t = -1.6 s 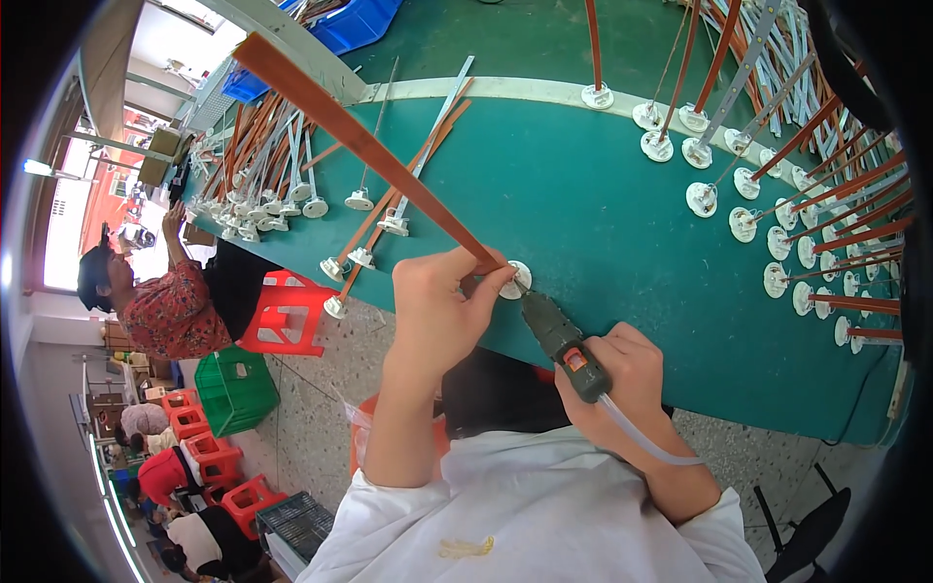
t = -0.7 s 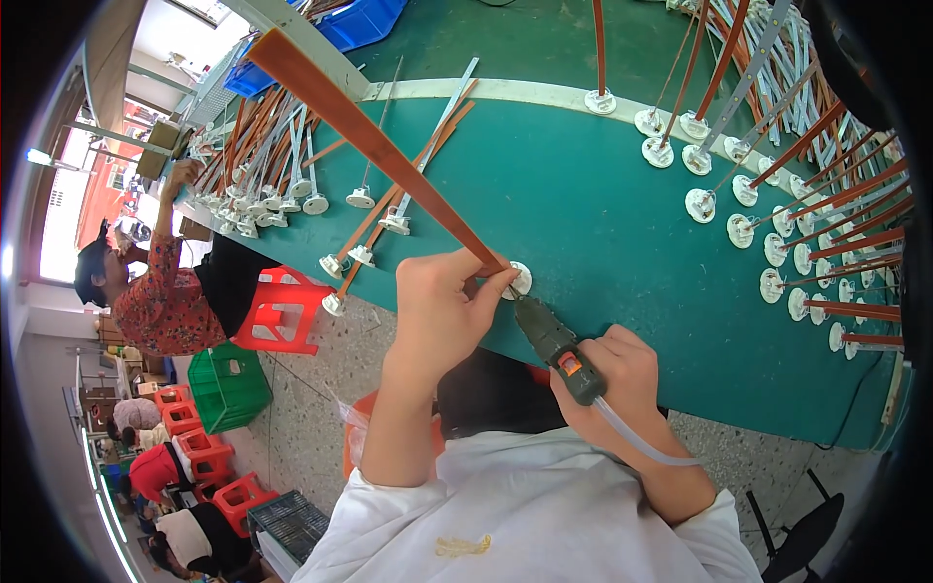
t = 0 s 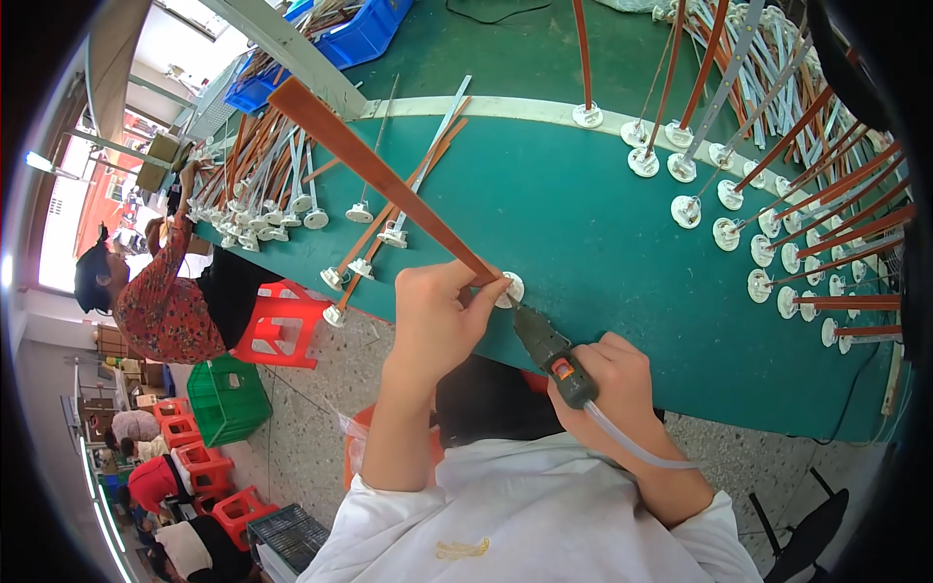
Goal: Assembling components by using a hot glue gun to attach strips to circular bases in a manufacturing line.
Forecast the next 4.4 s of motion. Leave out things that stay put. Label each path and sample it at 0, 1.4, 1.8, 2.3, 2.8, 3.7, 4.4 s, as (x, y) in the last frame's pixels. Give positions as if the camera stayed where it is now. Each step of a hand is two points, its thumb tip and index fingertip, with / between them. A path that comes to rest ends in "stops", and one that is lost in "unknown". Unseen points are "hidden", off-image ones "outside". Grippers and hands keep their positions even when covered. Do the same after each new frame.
dark hot glue gun: (553, 354) (727, 339) (716, 337) (684, 347) (553, 375) (541, 386) (551, 375)
orange-backed LED strip on round white base: (398, 192) (613, 3) stops
orange-backed LED strip on round white base: (410, 185) hidden (418, 166) (325, 147) (388, 291) (347, 285) (354, 249)
left hand: (504, 280)/(501, 275) (485, 166)/(470, 141) (412, 187)/(404, 190) (349, 180)/(348, 181) (475, 299)/(467, 291) (493, 300)/(483, 298) (497, 298)/(485, 298)
right hand: (566, 373)/(583, 380) (716, 374)/(704, 354) (704, 367)/(691, 349) (670, 367)/(666, 355) (572, 400)/(574, 377) (565, 411)/(564, 381) (567, 401)/(570, 376)

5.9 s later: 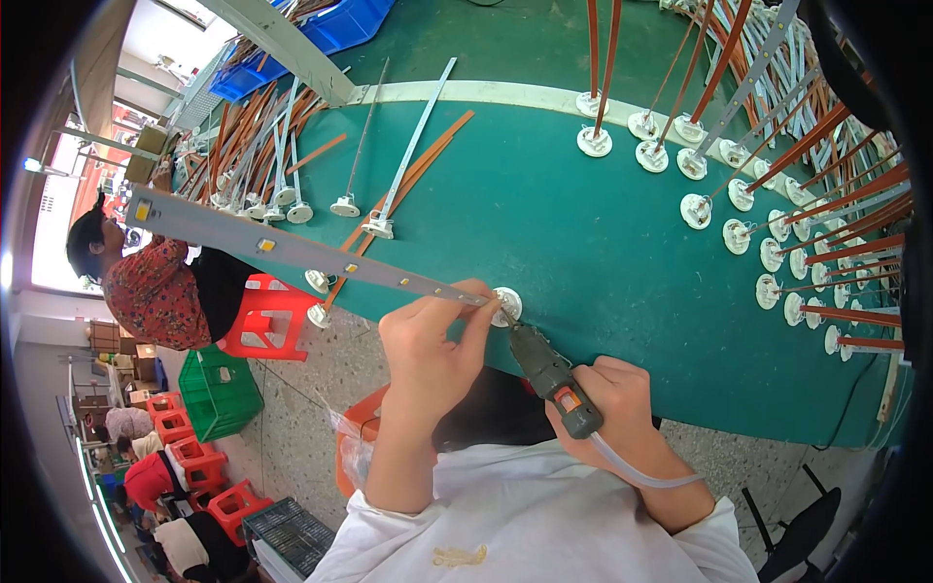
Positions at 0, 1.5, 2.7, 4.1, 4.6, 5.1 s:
dark hot glue gun: (553, 376) (546, 369) (556, 368) (549, 368) (551, 370) (705, 344)
orange-backed LED strip on round white base: (332, 261) (374, 243) (350, 294) (342, 248) (382, 256) (534, 41)
left hand: (492, 300)/(479, 300) (480, 311)/(486, 295) (493, 295)/(487, 292) (500, 293)/(493, 288) (501, 293)/(493, 290) (610, 172)/(601, 160)
right hand: (562, 401)/(584, 404) (562, 394)/(579, 401) (561, 391)/(583, 397) (557, 404)/(577, 397) (562, 396)/(581, 399) (679, 367)/(679, 353)

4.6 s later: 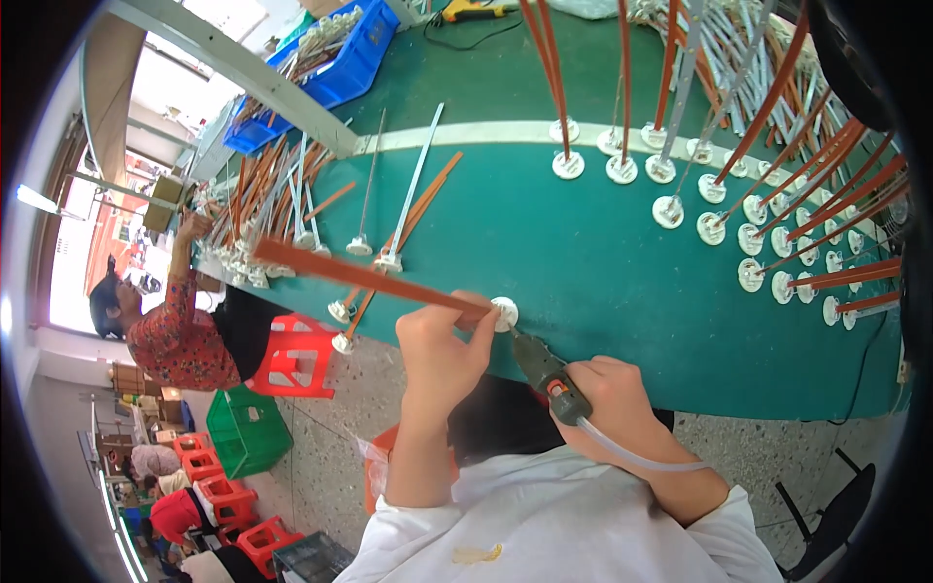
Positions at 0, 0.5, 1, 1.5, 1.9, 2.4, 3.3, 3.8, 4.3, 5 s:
dark hot glue gun: (548, 375) (691, 333) (679, 333) (675, 331) (665, 337) (548, 369) (538, 364) (536, 363) (539, 359) (548, 359)
orange-backed LED strip on round white base: (386, 283) (492, 88) (629, 81) (647, 103) stops
orange-backed LED strip on round white base: (370, 179) (370, 179) (370, 179) (368, 175) (337, 202) (357, 315) (341, 249) (348, 233) (350, 236) (381, 218)
left hand: (495, 310)/(488, 308) (577, 191)/(567, 182) (627, 192)/(620, 178) (369, 220)/(356, 216) (372, 246)/(374, 245) (472, 309)/(470, 300) (482, 299)/(480, 296) (481, 297)/(479, 296) (484, 299)/(480, 298) (487, 300)/(497, 288)
right hand: (561, 398)/(577, 398) (668, 359)/(666, 346) (662, 362)/(660, 347) (658, 354)/(655, 343) (643, 363)/(651, 359) (561, 400)/(569, 383) (553, 389)/(564, 380) (547, 385)/(552, 369) (548, 386)/(564, 382) (556, 381)/(573, 384)

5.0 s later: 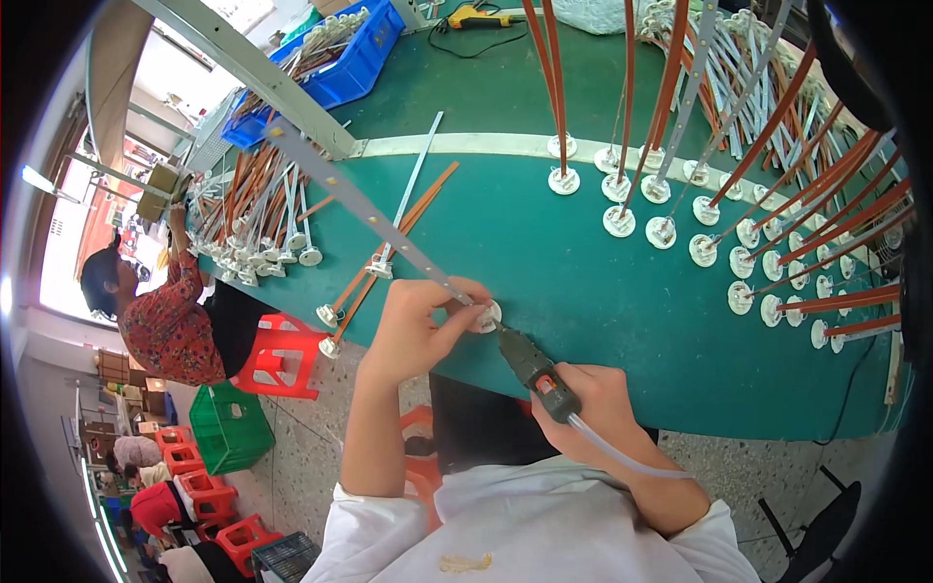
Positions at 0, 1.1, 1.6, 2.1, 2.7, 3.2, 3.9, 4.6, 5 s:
dark hot glue gun: (536, 372) (534, 387) (540, 384) (536, 387) (594, 371) (658, 361) (653, 357) (651, 358) (568, 393)
orange-backed LED strip on round white base: (376, 222) (348, 328) (349, 332) (353, 324) (347, 308) (532, 99) (553, 122) stops
orange-backed LED strip on round white base: (410, 188) (410, 188) (410, 188) (410, 188) (410, 188) (410, 188) (410, 186) (342, 177) (342, 281)
orange-backed LED strip on round white base: (389, 240) (389, 240) (389, 240) (389, 240) (389, 240) (389, 240) (389, 240) (397, 215) (380, 215)
left hand: (479, 310)/(489, 299) (474, 329)/(481, 319) (473, 330)/(480, 320) (475, 330)/(481, 319) (487, 311)/(487, 302) (570, 195)/(564, 189) (402, 220)/(387, 229) (370, 208)/(368, 208) (467, 310)/(460, 302)
right hand: (543, 395)/(560, 398) (545, 407)/(565, 413) (546, 405)/(568, 413) (545, 405)/(566, 413) (596, 393)/(603, 394) (637, 387)/(639, 374) (636, 385)/(638, 373) (635, 386)/(637, 373) (572, 412)/(578, 393)

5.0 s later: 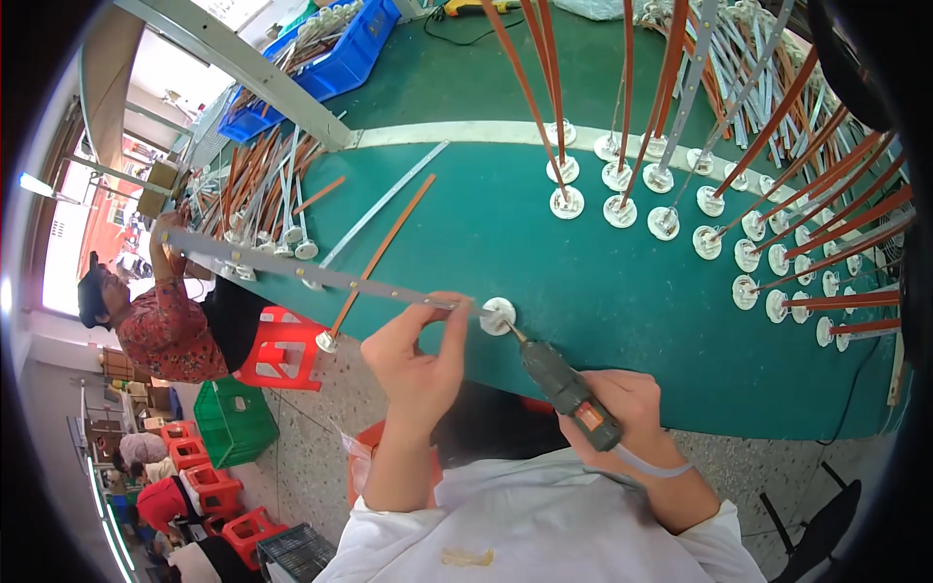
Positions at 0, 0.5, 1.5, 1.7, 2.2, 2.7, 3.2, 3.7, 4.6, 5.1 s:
dark hot glue gun: (566, 391) (550, 382) (550, 378) (548, 376) (550, 376) (558, 373) (560, 377) (566, 376) (551, 375) (552, 370)
orange-backed LED strip on round white base: (335, 278) (344, 273) (362, 250) (356, 246) (365, 251) (384, 265) (370, 289) (349, 351) (360, 332) (353, 315)
left hand: (462, 306)/(455, 297) (479, 312)/(474, 313) (483, 311)/(477, 308) (483, 311)/(476, 307) (484, 311)/(479, 299) (486, 311)/(486, 305) (493, 318)/(490, 307) (492, 324)/(482, 320) (484, 317)/(513, 297) (482, 315)/(513, 295)
right hand: (570, 410)/(576, 391) (564, 404)/(571, 396) (556, 397)/(575, 403) (551, 397)/(573, 403) (556, 395)/(575, 401) (557, 396)/(576, 397) (560, 400)/(579, 399) (562, 400)/(579, 398) (552, 396)/(565, 395) (552, 390)/(566, 393)

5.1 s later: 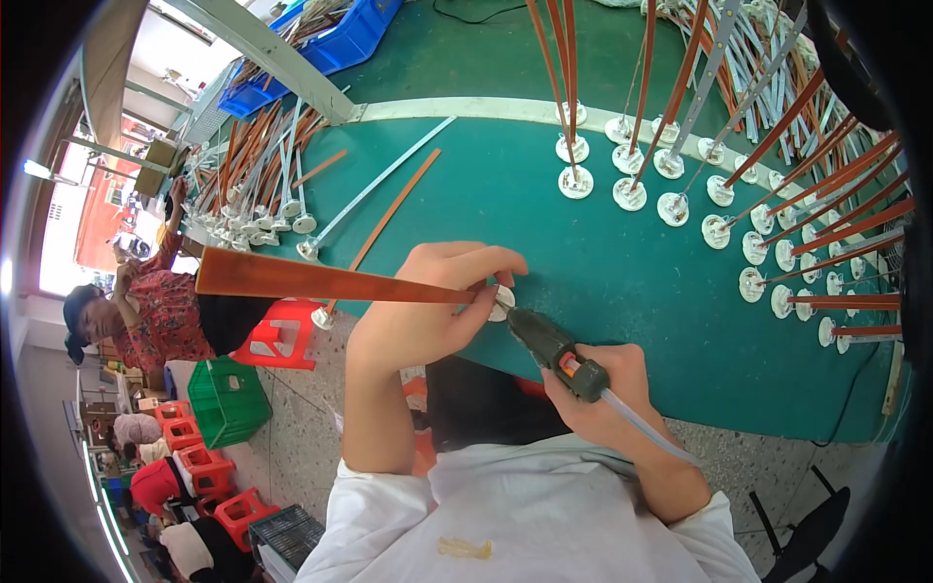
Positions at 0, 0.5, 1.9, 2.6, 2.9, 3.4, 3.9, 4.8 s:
dark hot glue gun: (555, 351) (556, 352) (675, 348) (740, 394) (770, 410) (759, 410) (786, 403) (796, 395)
orange-backed LED strip on round white base: (353, 286) (358, 279) (387, 150) (478, 294) (691, 197) (779, 147) (817, 227) (817, 227)
left hand: (487, 290)/(521, 271) (487, 289)/(521, 273) (516, 181)/(525, 166) (609, 248)/(609, 239) (727, 252)/(725, 247) (732, 270)/(734, 223) outside outside
right hand: (555, 372)/(569, 376) (555, 373)/(570, 378) (646, 378)/(644, 364) (724, 434)/(733, 411) (751, 446)/(756, 423) (742, 448)/(743, 428) (772, 443)/(769, 417) (783, 435)/(782, 395)

